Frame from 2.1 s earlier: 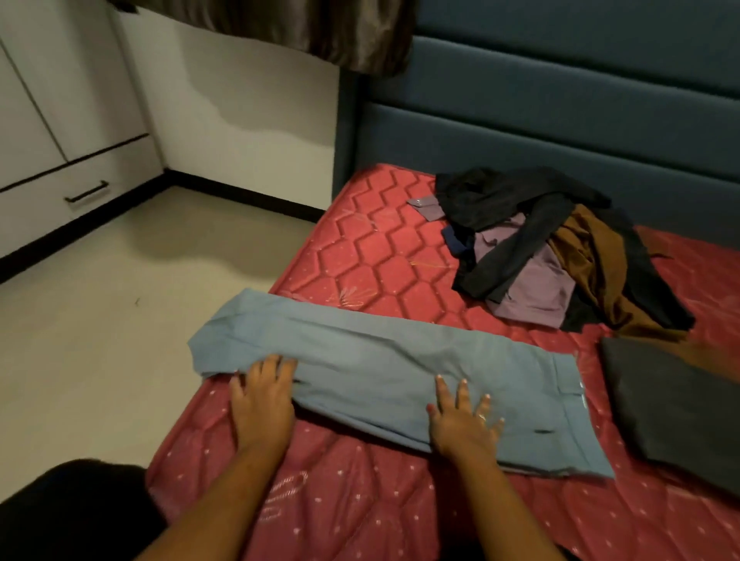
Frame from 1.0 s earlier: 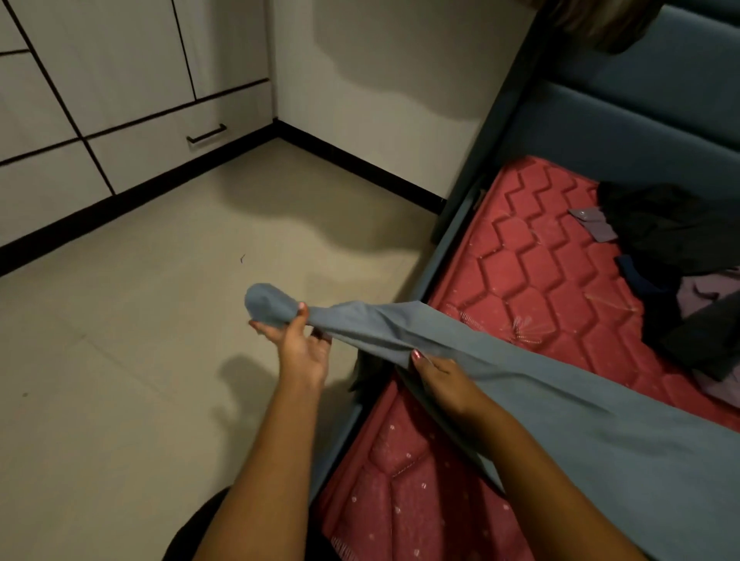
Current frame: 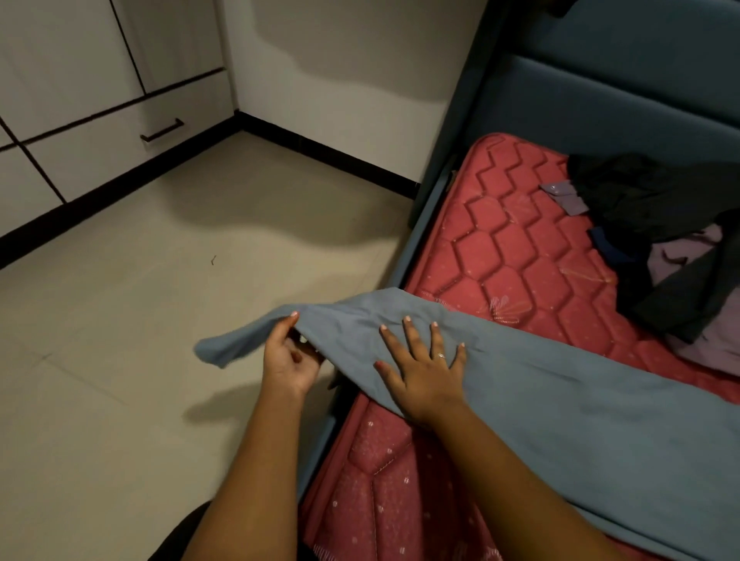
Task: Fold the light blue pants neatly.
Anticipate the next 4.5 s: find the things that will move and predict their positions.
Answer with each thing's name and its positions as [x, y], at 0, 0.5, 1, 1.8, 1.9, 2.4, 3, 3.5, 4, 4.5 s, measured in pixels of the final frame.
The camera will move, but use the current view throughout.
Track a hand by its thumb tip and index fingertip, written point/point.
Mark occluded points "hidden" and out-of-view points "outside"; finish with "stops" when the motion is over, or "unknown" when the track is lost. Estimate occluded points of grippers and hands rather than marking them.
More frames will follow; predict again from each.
light blue pants: [532, 405] [570, 427] [589, 425] [589, 428] [597, 429] [595, 434] [649, 461] [621, 442] [605, 439] [584, 425]
left hand: [306, 313]/[316, 309] [601, 358]/[576, 331] [605, 511]/[623, 475] [581, 506]/[592, 503] [589, 500]/[600, 496] [560, 486]/[562, 449] [471, 449]/[491, 423] [471, 462]/[483, 453] [395, 372]/[366, 362] [285, 312]/[319, 313]
right hand: [379, 361]/[386, 326] [644, 354]/[617, 335] outside outside outside outside [631, 402]/[628, 369] [509, 313]/[508, 319] [419, 339]/[429, 318] [406, 339]/[400, 346]

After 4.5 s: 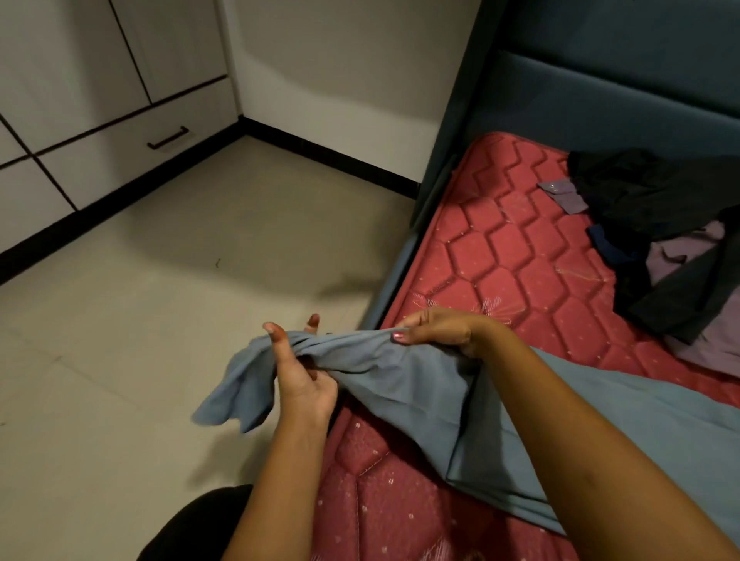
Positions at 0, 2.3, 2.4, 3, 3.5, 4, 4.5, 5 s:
light blue pants: [567, 428] hidden [534, 425] [703, 509] [632, 458] [667, 477] [638, 462] [667, 469]
right hand: [394, 342]/[388, 349] [319, 349]/[336, 324] [329, 362]/[339, 340] outside/[715, 328] [719, 471]/[732, 486] outside outside [565, 379]/[547, 347]

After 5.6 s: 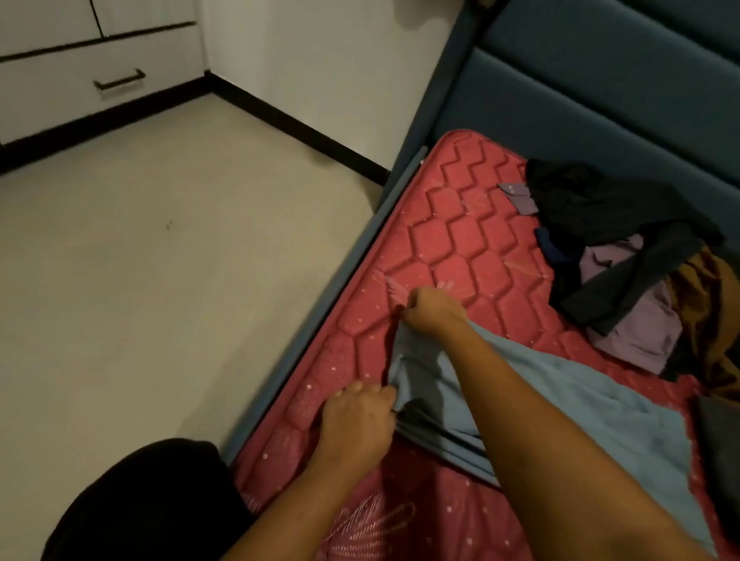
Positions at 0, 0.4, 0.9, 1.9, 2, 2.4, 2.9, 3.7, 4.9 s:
light blue pants: [538, 411] [527, 410] [509, 412] [498, 418] [503, 419] [499, 417] [496, 414] [405, 368] [487, 408]
left hand: [391, 418]/[386, 413] [342, 435]/[346, 438] [357, 417]/[388, 376] [599, 509]/[609, 441] [609, 516]/[618, 442] [608, 521]/[614, 457] [590, 512]/[583, 437] [276, 269]/[260, 241] [284, 331]/[298, 348]
right hand: [408, 311]/[412, 310] [406, 281]/[413, 288] [550, 436]/[572, 414] [610, 443]/[610, 440] [627, 448]/[623, 438] [622, 462]/[660, 460] [616, 452]/[612, 458] [424, 63]/[397, 83] [384, 356]/[404, 322]

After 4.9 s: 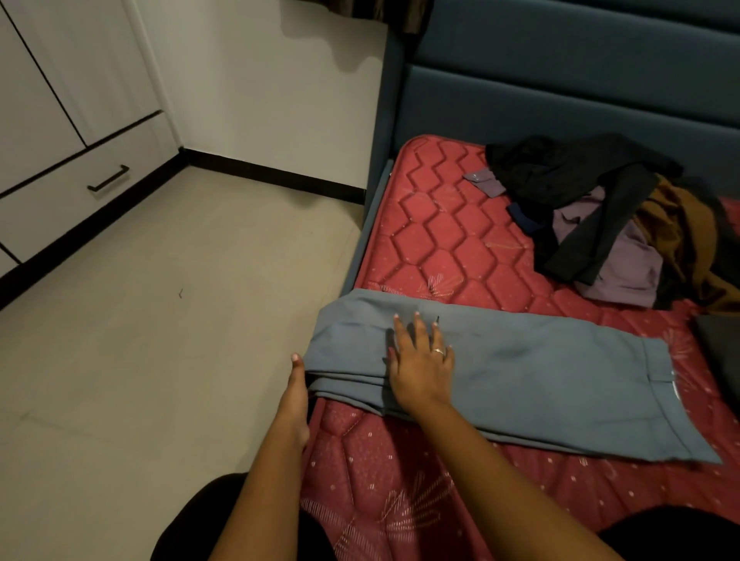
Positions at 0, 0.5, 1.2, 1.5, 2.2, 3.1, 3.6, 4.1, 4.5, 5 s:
light blue pants: [497, 376] [480, 371] [556, 361] [541, 384] [550, 383] [548, 387] [574, 376] [660, 356] [513, 395] [501, 392]
left hand: [302, 355]/[319, 368] [308, 339]/[287, 321] [674, 398]/[668, 348] [646, 482]/[645, 424] [595, 404]/[583, 362] [483, 342]/[464, 314] [528, 403]/[511, 356] [564, 260]/[535, 277] [397, 373]/[377, 353] [492, 387]/[460, 338]
right hand: [392, 354]/[402, 320] [394, 377]/[400, 348] [690, 314]/[635, 329] [642, 397]/[645, 369] [674, 388]/[661, 353] [623, 376]/[646, 352] [677, 370]/[672, 377] [565, 310]/[566, 283] [465, 382]/[451, 361] [546, 375]/[551, 349]

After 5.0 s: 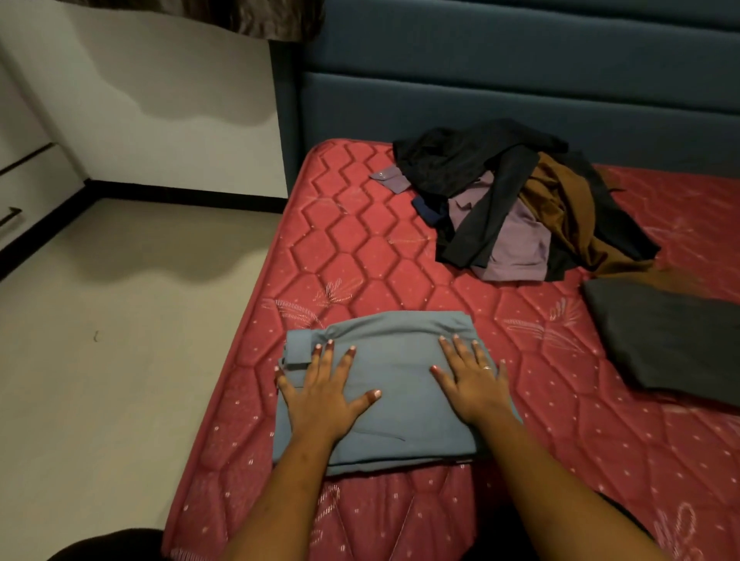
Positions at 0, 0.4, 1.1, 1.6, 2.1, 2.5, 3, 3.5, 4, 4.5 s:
light blue pants: [391, 391] [390, 392] [391, 389] [378, 398] [384, 389] [389, 398] [322, 393] [326, 420] [327, 414] [502, 308]
left hand: [379, 388]/[349, 343] [421, 385]/[410, 340] [494, 403]/[483, 348] [488, 398]/[469, 358] [419, 435]/[402, 392] [337, 450]/[336, 402] [257, 336]/[249, 306] [291, 374]/[243, 351] [317, 368]/[298, 314] [545, 247]/[529, 191]
right hand: [437, 366]/[446, 338] [471, 323]/[471, 317] [469, 287]/[455, 286] [465, 315]/[460, 308] [469, 389]/[472, 378] [483, 419]/[497, 370] [285, 518]/[286, 535] [341, 358]/[364, 356] [358, 341]/[343, 351] [606, 275]/[544, 280]

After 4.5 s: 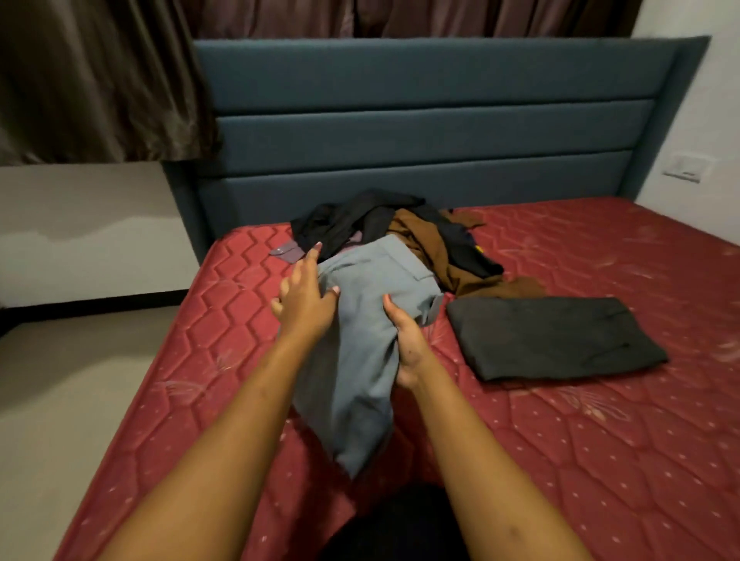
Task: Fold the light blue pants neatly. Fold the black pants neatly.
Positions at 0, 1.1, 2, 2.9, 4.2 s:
light blue pants: [361, 341] [561, 347] [539, 334] stops
black pants: [356, 217] [356, 217] [351, 227] [310, 264] [250, 347]
mauve garment: [287, 251] [287, 251] [287, 251] [311, 312] [56, 379]
left hand: [338, 285]/[318, 247] [477, 383]/[465, 356] [291, 344]/[286, 329] [235, 335]/[248, 345] [142, 308]/[153, 284]
right hand: [382, 296]/[353, 310] [590, 355]/[638, 365] [337, 275]/[338, 263] [286, 320]/[302, 301] [215, 351]/[185, 344]

